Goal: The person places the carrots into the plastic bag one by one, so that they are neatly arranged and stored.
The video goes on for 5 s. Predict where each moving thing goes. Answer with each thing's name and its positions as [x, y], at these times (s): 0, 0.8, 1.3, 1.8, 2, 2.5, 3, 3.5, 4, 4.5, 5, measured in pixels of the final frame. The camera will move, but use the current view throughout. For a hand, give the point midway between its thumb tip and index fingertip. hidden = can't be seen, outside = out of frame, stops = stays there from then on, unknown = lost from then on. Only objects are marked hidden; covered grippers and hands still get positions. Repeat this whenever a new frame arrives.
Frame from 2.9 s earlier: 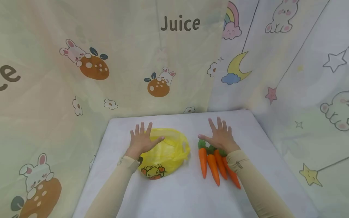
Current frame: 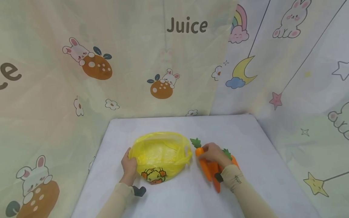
orange toy carrot: [203, 162] [163, 144] [157, 147] [154, 153] [153, 154] [152, 154] [148, 154] stops
right hand: [202, 155] [164, 138] [160, 142] [156, 150] [156, 151] [154, 153] [153, 150] [170, 139] [204, 138] [215, 159] [214, 170]

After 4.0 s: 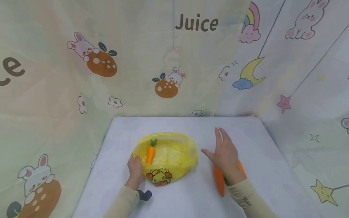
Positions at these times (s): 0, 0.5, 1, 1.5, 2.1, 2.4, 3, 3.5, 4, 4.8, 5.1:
orange toy carrot: [219, 179] [219, 179] [220, 175] [213, 172] [206, 182] [202, 187] [178, 186] [161, 149] [166, 148] [164, 154] [163, 154]
right hand: [211, 140] [221, 163] [219, 174] [216, 173] [204, 176] [199, 179] [176, 177] [162, 142] [169, 144] [165, 154] [164, 153]

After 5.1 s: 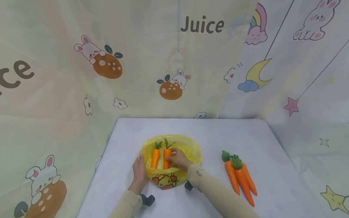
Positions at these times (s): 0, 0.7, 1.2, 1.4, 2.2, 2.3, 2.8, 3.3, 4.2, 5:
orange toy carrot: [243, 182] [243, 182] [243, 182] [243, 181] [242, 177] [241, 177] [238, 178] [239, 177] [198, 181] [173, 154]
left hand: [143, 154] [143, 154] [143, 154] [143, 155] [143, 155] [143, 155] [143, 155] [143, 156] [145, 157] [145, 161]
right hand: [168, 155] [169, 156] [197, 145] [214, 146] [244, 178] [244, 180] [243, 181] [243, 177] [199, 174] [175, 149]

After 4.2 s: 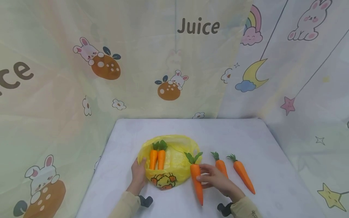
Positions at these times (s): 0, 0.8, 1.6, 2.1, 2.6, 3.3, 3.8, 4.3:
orange toy carrot: [196, 179] [171, 153] [169, 153] [169, 154] [172, 156] [176, 158] [177, 152] [169, 156]
right hand: [197, 173] [173, 148] [171, 149] [171, 152] [173, 154] [176, 155] [179, 147] [172, 153]

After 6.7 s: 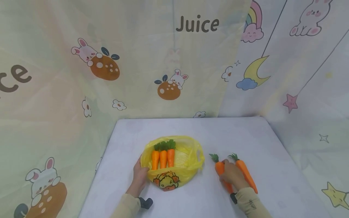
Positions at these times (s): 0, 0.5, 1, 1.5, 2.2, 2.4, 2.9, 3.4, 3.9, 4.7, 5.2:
orange toy carrot: [222, 173] [211, 174] [191, 170] [175, 150] [178, 153] [179, 154] [177, 156] stops
right hand: [226, 172] [211, 170] [190, 164] [175, 145] [180, 152] [180, 155] [181, 157] [179, 158] [184, 151] [229, 146] [240, 164]

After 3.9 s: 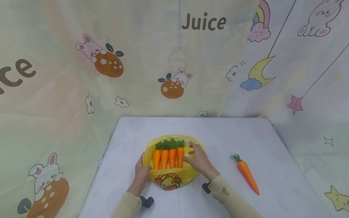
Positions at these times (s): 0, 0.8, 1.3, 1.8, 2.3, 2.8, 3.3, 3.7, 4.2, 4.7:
orange toy carrot: [248, 175] [248, 175] [248, 175] [243, 175] [225, 179] [213, 174] [185, 161] [182, 148] [185, 153] [186, 156]
right hand: [187, 150] [232, 146] [243, 165] [242, 173] [223, 172] [210, 165] [186, 152] [185, 142] [187, 150] [188, 152]

